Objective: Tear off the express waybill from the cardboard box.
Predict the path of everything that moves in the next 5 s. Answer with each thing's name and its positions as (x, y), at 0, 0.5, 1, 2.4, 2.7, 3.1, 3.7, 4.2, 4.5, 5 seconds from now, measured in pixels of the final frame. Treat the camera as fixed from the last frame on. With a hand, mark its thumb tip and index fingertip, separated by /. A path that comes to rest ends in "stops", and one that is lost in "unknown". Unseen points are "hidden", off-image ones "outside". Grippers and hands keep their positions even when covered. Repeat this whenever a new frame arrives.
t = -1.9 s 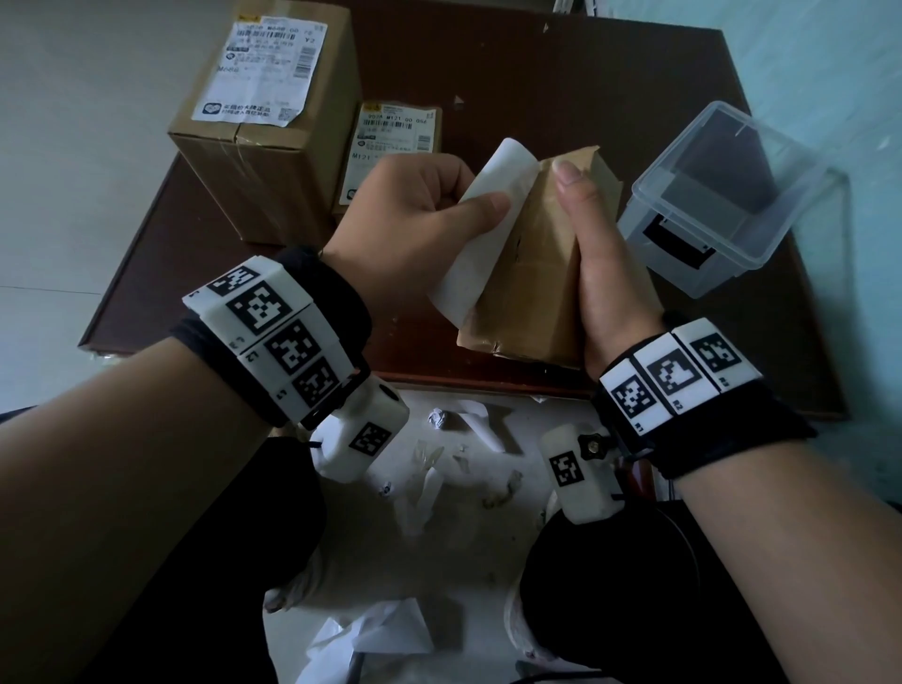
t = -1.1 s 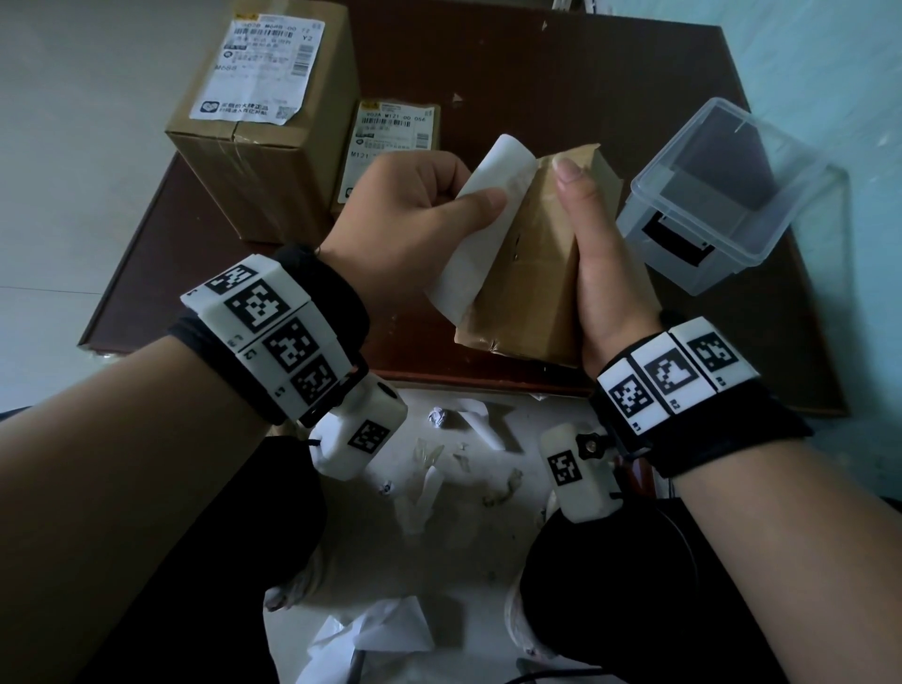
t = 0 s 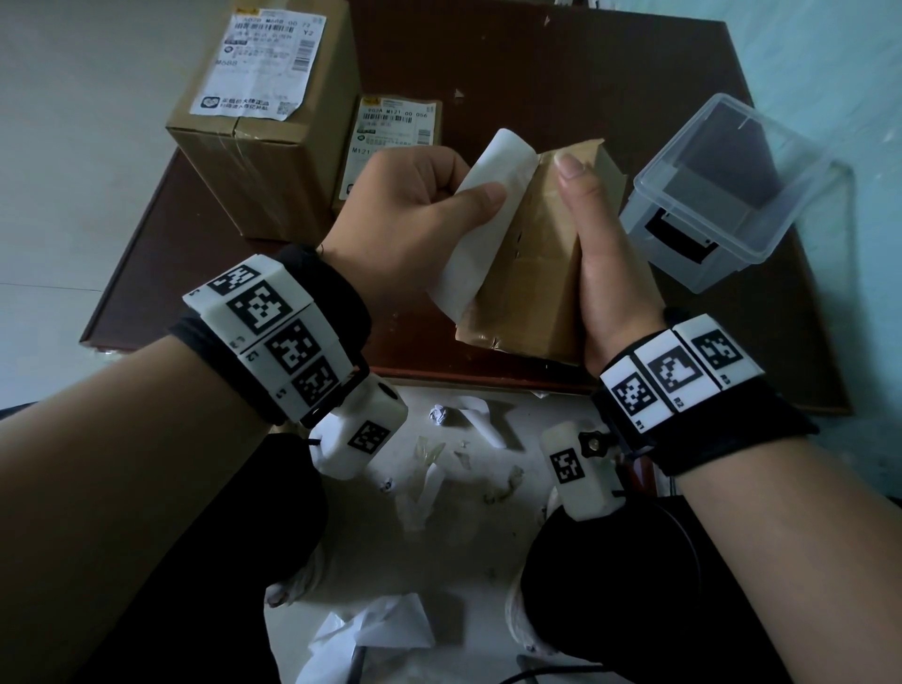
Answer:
left hand: (501, 186)/(475, 222) (499, 181)/(475, 224) (494, 181)/(468, 222) (489, 176)/(467, 218) stops

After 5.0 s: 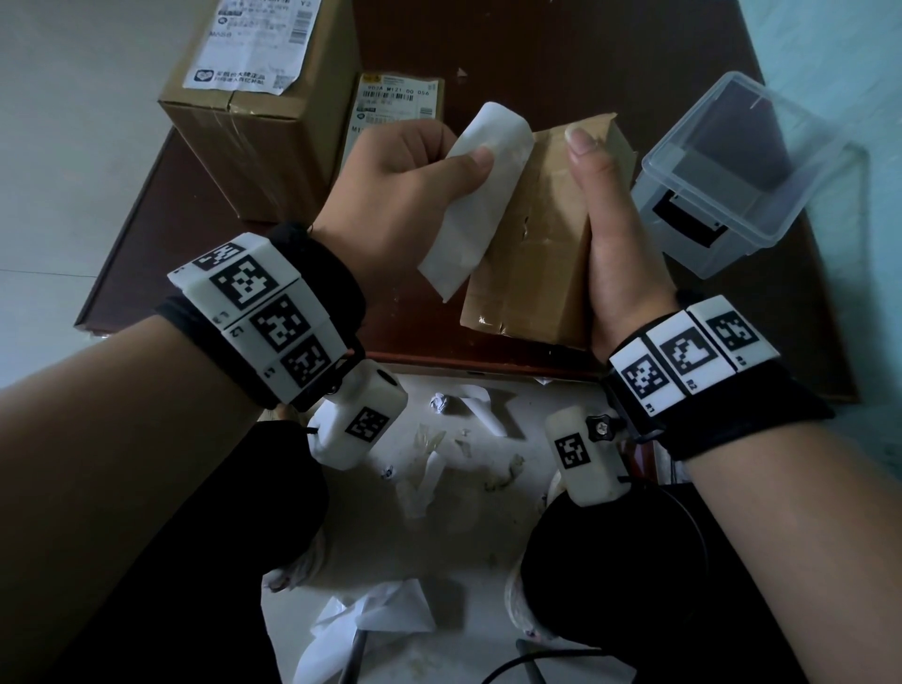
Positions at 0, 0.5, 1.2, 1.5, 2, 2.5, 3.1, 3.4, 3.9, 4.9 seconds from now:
left hand: (485, 155)/(471, 194) (482, 154)/(472, 191) (480, 153)/(469, 189) (480, 151)/(469, 186) (475, 153)/(464, 188) (475, 150)/(463, 188) (476, 145)/(458, 184) (474, 144)/(456, 184) (471, 146)/(457, 182) (478, 139)/(459, 175)

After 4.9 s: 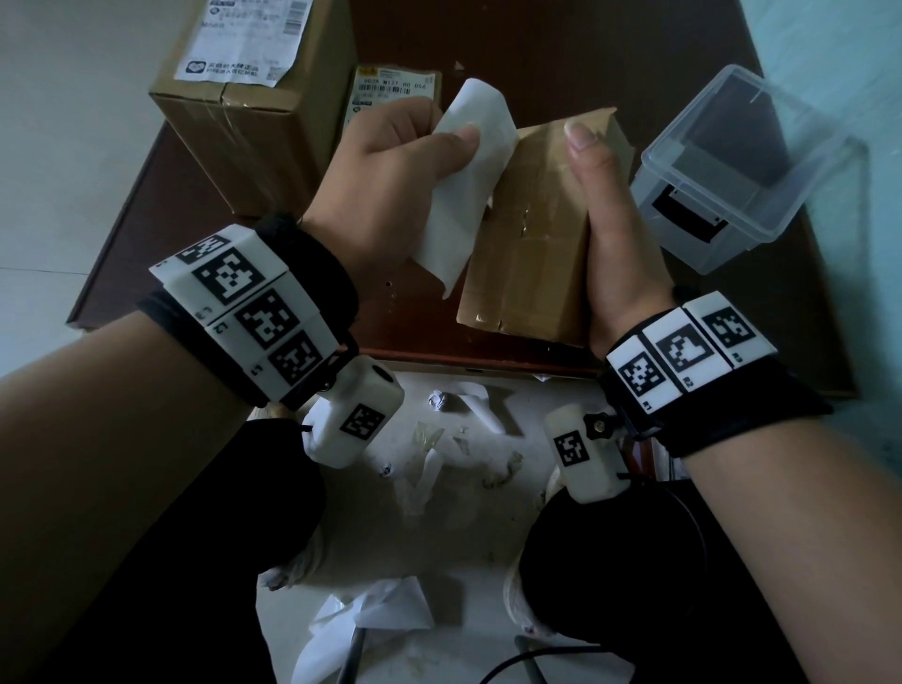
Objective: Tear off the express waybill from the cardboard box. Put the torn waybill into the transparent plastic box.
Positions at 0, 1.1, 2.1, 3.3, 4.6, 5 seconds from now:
small brown cardboard box: (540, 226) (537, 237) (524, 213) stops
white express waybill: (464, 185) (483, 176) (528, 123) (601, 115) (695, 101) (749, 109)
left hand: (475, 133)/(456, 170) (485, 129)/(489, 158) (563, 165)/(506, 129) (621, 212)/(581, 97) (667, 145)/(683, 96) (704, 166)/(703, 100)
right hand: (571, 125)/(514, 166) (576, 123)/(525, 189) (614, 99)/(557, 161) (607, 135)/(607, 144) (707, 99)/(718, 116) (773, 101)/(788, 113)

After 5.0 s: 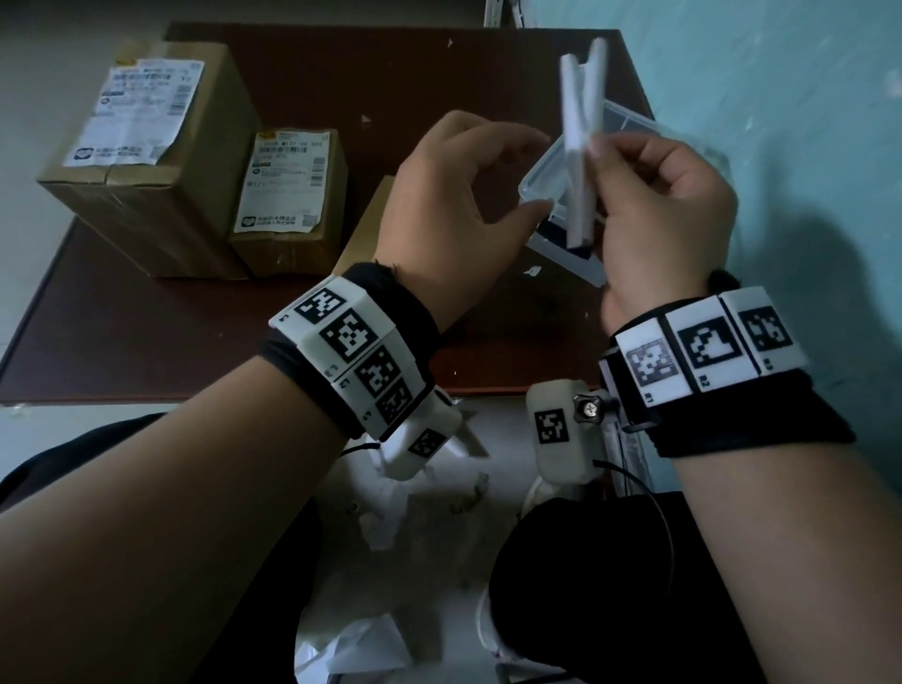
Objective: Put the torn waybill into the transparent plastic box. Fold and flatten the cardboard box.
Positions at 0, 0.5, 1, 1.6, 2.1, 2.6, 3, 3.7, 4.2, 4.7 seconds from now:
small brown cardboard box: (378, 240) (378, 240) (378, 240) (378, 240) (378, 240) (378, 240) (378, 240) (362, 259) (390, 250) (382, 184)
white express waybill: (581, 144) (586, 178) (544, 173) (536, 185) (545, 188) stops
left hand: (541, 198)/(532, 141) (510, 187)/(501, 158) (487, 196)/(484, 169) (468, 208)/(470, 183) (467, 203)/(469, 181) (439, 194)/(432, 172) (379, 203)/(376, 183) (361, 236)/(338, 204) (384, 253)/(374, 279) (349, 190)/(377, 189)
right hand: (593, 137)/(605, 146) (606, 145)/(596, 138) (539, 162)/(541, 131) (527, 172)/(537, 156) (584, 171)/(562, 148) (593, 153)/(559, 132) (484, 139)/(444, 124) (378, 199)/(408, 156) (404, 240)/(423, 219) (381, 205)/(454, 153)

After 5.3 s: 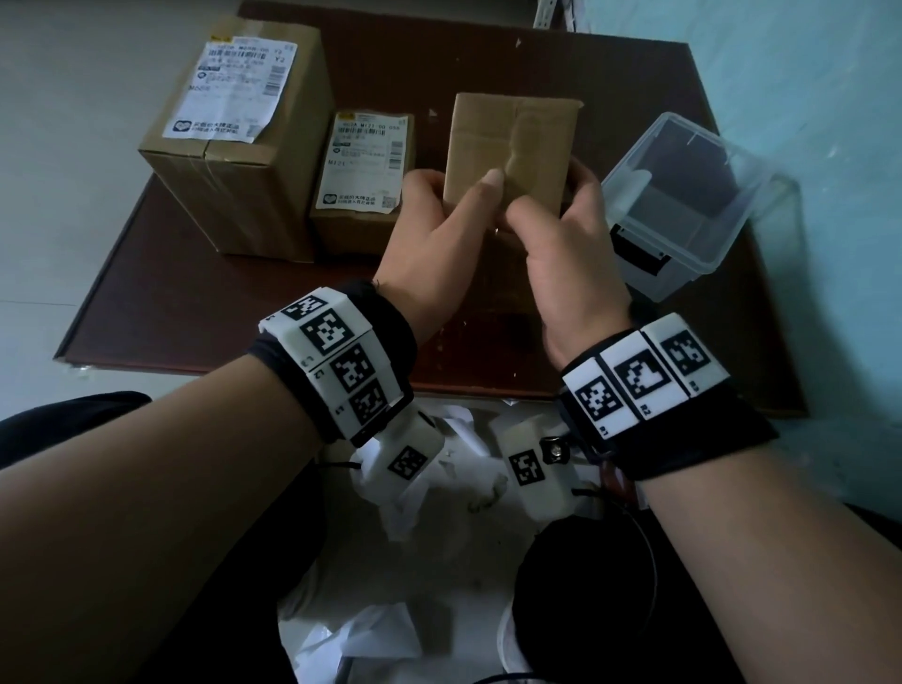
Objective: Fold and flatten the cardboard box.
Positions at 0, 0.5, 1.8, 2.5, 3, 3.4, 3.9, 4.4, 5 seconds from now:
small brown cardboard box: (507, 195) (511, 197) (501, 223) (505, 182) (515, 196) (500, 212) (503, 198) (493, 203) (510, 200)
left hand: (494, 172)/(466, 186) (491, 161)/(463, 189) (484, 189)/(467, 183) (489, 157)/(468, 155) (489, 160)/(489, 168) (488, 188)/(485, 211) (497, 171)/(482, 185) (492, 187)/(482, 204) (512, 202)/(491, 186)
right hand: (499, 202)/(539, 160) (506, 176)/(527, 154) (509, 193)/(503, 185) (512, 145)/(534, 144) (512, 161)/(535, 172) (503, 172)/(522, 176) (515, 171)/(532, 171) (504, 180)/(505, 195) (525, 175)/(532, 196)

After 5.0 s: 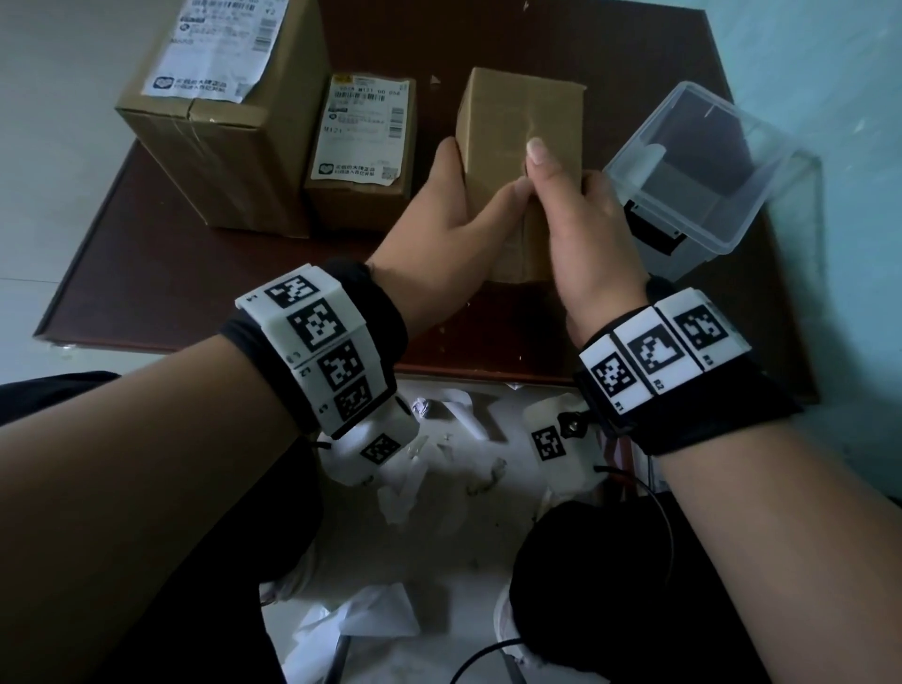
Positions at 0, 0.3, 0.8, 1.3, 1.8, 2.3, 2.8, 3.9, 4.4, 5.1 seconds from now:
small brown cardboard box: (519, 173) (496, 177) (507, 159) (500, 179) (487, 184) (495, 197) (482, 196) (496, 192) (494, 207) (495, 204)
left hand: (523, 173)/(499, 156) (493, 162)/(482, 175) (502, 158)/(486, 145) (501, 150)/(484, 168) (507, 134)/(470, 173) (503, 159)/(471, 168) (479, 143)/(467, 209) (507, 162)/(479, 182) (495, 148)/(470, 204) (486, 149)/(463, 172)
right hand: (537, 143)/(542, 168) (513, 156)/(512, 174) (525, 149)/(528, 163) (514, 150)/(521, 176) (501, 150)/(512, 166) (513, 157)/(526, 189) (512, 169)/(512, 196) (523, 162)/(519, 206) (524, 159)/(528, 168) (523, 158)/(528, 170)

